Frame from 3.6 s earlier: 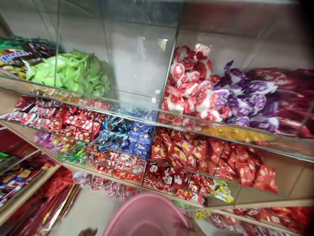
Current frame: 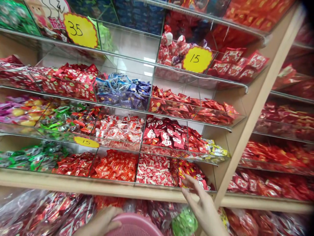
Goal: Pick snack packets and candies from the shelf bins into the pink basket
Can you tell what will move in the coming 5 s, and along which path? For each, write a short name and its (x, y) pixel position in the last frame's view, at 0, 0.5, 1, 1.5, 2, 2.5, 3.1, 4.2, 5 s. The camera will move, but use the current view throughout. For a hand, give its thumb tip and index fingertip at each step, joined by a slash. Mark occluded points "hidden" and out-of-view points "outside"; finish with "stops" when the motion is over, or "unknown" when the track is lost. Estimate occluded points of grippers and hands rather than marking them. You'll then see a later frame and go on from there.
pink plastic mesh basket: (133, 227) (134, 220) (135, 214) (137, 215) (138, 213) (137, 214) outside (133, 235) (139, 229)
dark red packet with white label: hidden hidden hidden (153, 135) (155, 127) (158, 124) outside hidden hidden
right hand: (184, 189)/(184, 176) (163, 138)/(160, 133) (152, 137)/(146, 125) (152, 134)/(151, 130) (157, 124)/(158, 125) (162, 120)/(164, 122) (145, 221)/(149, 230) outside (167, 139)/(159, 132)

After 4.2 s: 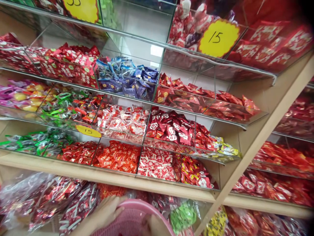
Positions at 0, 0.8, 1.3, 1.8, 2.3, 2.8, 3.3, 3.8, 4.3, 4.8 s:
pink plastic mesh basket: (132, 222) (139, 216) (138, 218) (132, 231) outside outside (128, 225) (136, 217) (137, 219) outside
dark red packet with white label: hidden hidden (173, 120) (177, 126) (139, 229) (128, 231) (129, 231) (129, 229) (129, 228) (128, 231)
left hand: (122, 207)/(127, 201) (121, 206)/(126, 199) (121, 205)/(126, 198) (123, 206)/(127, 200) (124, 206)/(129, 199) (124, 207)/(128, 200) (139, 193)/(125, 204) (142, 204)/(132, 209) (142, 204)/(134, 209) (142, 203)/(131, 209)
right hand: (143, 232)/(146, 229) (172, 133)/(164, 125) (171, 124)/(172, 112) (175, 133)/(179, 116) outside/(134, 224) outside/(124, 224) (152, 174)/(146, 161) (154, 126)/(150, 117) (156, 122)/(155, 118) (168, 152)/(169, 144)

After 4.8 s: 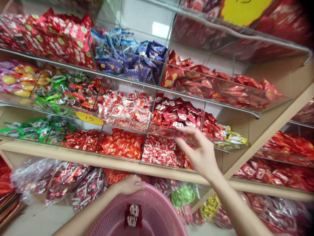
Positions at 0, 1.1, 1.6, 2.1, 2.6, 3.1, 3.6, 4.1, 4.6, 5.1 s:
pink plastic mesh basket: (136, 215) outside (136, 204) (143, 202) (150, 196) (145, 201) outside outside outside outside
dark red packet with white label: (132, 221) (132, 221) (132, 214) hidden hidden hidden (135, 220) stops
red packet with white label: (171, 133) outside hidden hidden hidden hidden outside outside outside outside
red packet with white label: hidden hidden hidden hidden hidden (219, 121) (148, 211) (141, 229) (138, 234) outside
right hand: (176, 139)/(177, 132) outside (155, 208)/(153, 205) (201, 114)/(199, 111) (203, 106)/(198, 106) (215, 118)/(210, 118) (158, 213)/(153, 214) (147, 227)/(146, 228) outside outside

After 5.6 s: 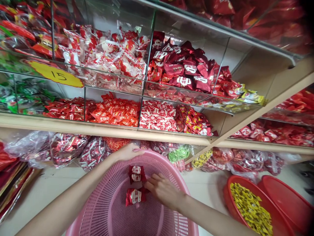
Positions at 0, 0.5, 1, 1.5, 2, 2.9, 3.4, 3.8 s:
pink plastic mesh basket: (133, 202) (134, 203) (133, 203) (133, 203) (133, 205) (134, 201) (137, 181) (139, 174)
red packet with white label: (147, 187) (155, 183) (151, 191) (152, 198) (121, 232) (111, 202) (118, 192) (120, 183)
right hand: (150, 190)/(148, 191) (160, 189)/(156, 184) (158, 200)/(151, 183) (160, 212)/(153, 187) outside/(123, 223) (114, 195)/(115, 193) (126, 180)/(126, 176) (209, 84)/(214, 78)

